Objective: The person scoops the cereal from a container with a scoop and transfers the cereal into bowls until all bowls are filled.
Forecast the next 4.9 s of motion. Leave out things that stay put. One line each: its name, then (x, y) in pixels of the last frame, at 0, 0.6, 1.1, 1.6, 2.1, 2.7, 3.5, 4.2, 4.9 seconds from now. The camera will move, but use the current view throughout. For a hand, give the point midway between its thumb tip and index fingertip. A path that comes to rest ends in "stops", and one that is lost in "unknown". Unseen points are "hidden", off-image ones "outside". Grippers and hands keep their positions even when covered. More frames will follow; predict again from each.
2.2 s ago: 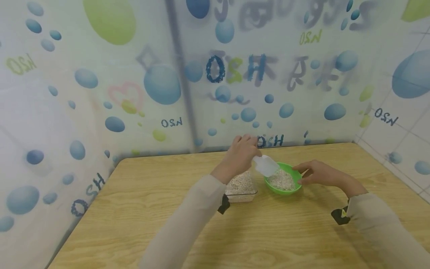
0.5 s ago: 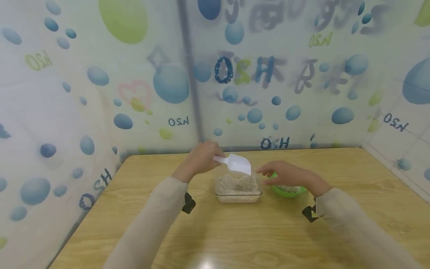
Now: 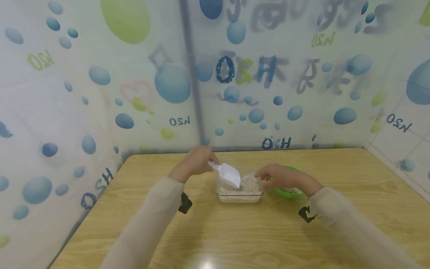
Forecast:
white plastic scoop: (228, 174) (227, 181) (234, 183) (237, 184) (241, 184) (240, 183) (242, 181) (240, 178) (254, 171)
left hand: (212, 168) (212, 173) (219, 179) (225, 181) (229, 182) (229, 184) (227, 182) (223, 178) (237, 171)
right hand: (254, 182) (255, 183) (255, 184) (255, 183) (255, 183) (255, 183) (255, 184) (257, 181) (279, 172)

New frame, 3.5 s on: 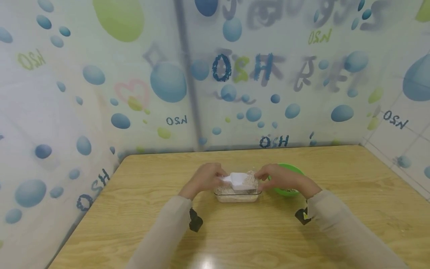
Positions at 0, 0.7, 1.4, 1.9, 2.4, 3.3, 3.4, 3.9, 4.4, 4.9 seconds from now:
white plastic scoop: (240, 180) (238, 177) (251, 170) (263, 167) (267, 166) (269, 164) (269, 164) (272, 166) (273, 165) (267, 161)
left hand: (225, 181) (221, 177) (235, 170) (246, 166) (251, 165) (255, 161) (256, 161) (261, 161) (260, 159) (254, 159)
right hand: (253, 183) (255, 180) (277, 171) (292, 170) (297, 175) (297, 176) (297, 176) (297, 176) (297, 176) (297, 172)

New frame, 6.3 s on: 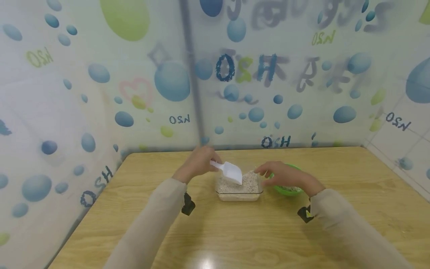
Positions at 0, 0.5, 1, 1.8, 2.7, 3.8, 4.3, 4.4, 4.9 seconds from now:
white plastic scoop: (230, 172) (226, 177) (226, 177) (238, 176) (242, 181) (243, 179) (240, 176) (239, 176) (239, 171)
left hand: (216, 168) (213, 171) (216, 169) (227, 171) (227, 180) (228, 180) (223, 177) (223, 177) (224, 172)

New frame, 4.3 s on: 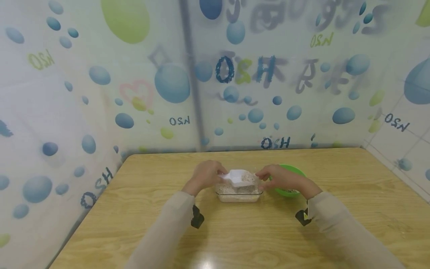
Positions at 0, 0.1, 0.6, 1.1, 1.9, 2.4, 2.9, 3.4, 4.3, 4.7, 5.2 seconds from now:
white plastic scoop: (239, 177) (238, 177) (239, 172) (252, 170) (276, 169) (282, 172) (284, 170) (283, 168) (277, 162) (272, 160) (257, 157)
left hand: (223, 178) (223, 177) (224, 173) (235, 170) (260, 169) (266, 170) (268, 169) (269, 164) (262, 158) (255, 157) (241, 160)
right hand: (255, 182) (255, 182) (259, 179) (282, 173) (298, 178) (299, 178) (299, 178) (299, 179) (299, 179) (300, 177) (287, 175)

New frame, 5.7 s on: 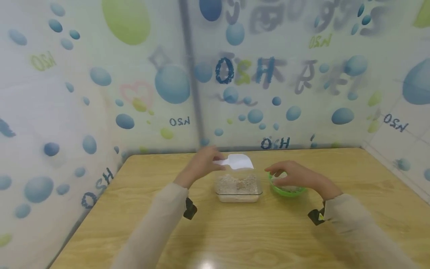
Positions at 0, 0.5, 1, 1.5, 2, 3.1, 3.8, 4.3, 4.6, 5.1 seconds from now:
white plastic scoop: (238, 161) (226, 169) (219, 171) (214, 169) (218, 172) (226, 180) (236, 183) stops
left hand: (222, 165) (209, 169) (206, 167) (204, 163) (209, 163) (216, 176) (228, 185) (227, 187) (229, 185) (225, 184)
right hand: (266, 177) (257, 179) (253, 182) stops

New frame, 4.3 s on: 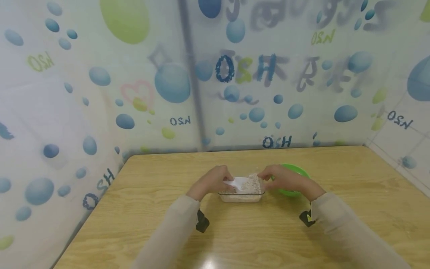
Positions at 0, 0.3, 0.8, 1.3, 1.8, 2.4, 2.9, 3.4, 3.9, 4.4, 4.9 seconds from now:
white plastic scoop: (240, 184) (239, 184) (239, 183) (240, 181) (242, 176) (254, 170) (266, 168) (273, 166) (278, 166) (279, 167) (282, 174)
left hand: (229, 187) (230, 185) (227, 184) (224, 182) (227, 176) (239, 171) (251, 167) (258, 164) (264, 163) (266, 164) (268, 170)
right hand: (256, 182) (257, 182) (256, 182) (256, 182) (259, 179) (280, 171) (294, 171) (299, 175) stops

